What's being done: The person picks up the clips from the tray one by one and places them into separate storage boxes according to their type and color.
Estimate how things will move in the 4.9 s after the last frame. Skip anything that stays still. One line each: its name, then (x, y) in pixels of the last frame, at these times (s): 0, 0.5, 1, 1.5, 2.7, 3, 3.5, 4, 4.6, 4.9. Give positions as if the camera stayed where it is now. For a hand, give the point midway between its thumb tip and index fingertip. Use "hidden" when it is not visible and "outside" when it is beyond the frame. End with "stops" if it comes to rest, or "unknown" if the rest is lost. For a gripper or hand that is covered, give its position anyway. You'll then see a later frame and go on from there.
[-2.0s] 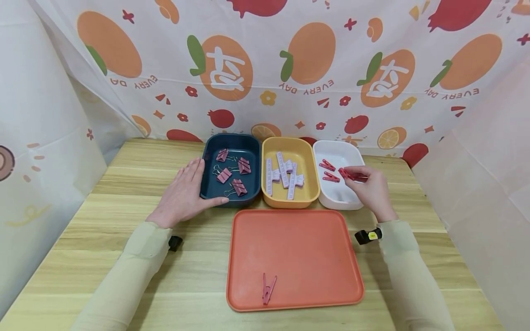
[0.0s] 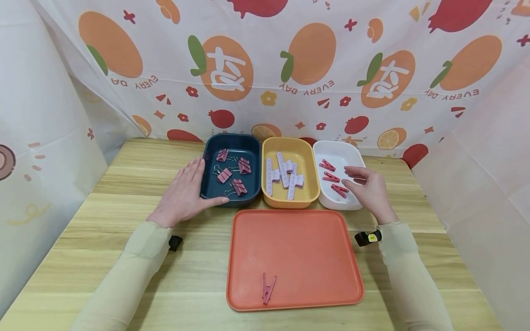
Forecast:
right hand: (330, 175) (327, 175) (321, 176) (314, 177) (293, 194) (287, 199) (281, 206) (277, 213) (269, 225) (264, 236)

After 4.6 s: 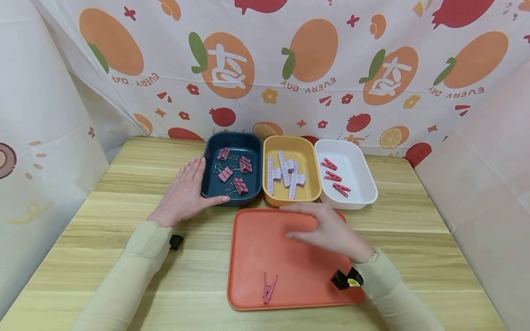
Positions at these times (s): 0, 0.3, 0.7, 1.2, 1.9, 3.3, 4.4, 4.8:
red clothespin: (269, 289) (269, 289) (269, 289) (269, 289) (269, 285) (278, 259) (300, 217) (316, 198)
right hand: (269, 224) (264, 235) (254, 259) (247, 282) (247, 286) (262, 264) (286, 220) (301, 201)

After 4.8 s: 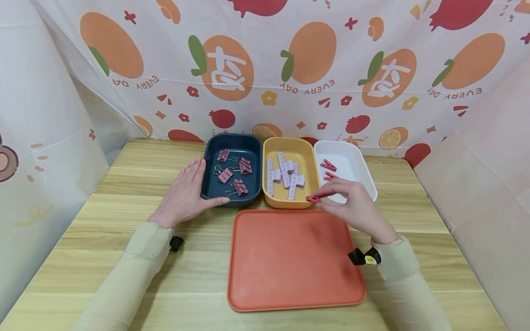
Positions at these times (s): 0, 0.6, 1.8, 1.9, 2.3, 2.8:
red clothespin: (315, 199) (332, 181) (351, 155) (350, 155) (347, 157) (346, 163)
right hand: (300, 202) (321, 183) (338, 156) (337, 156) (333, 158) (331, 161)

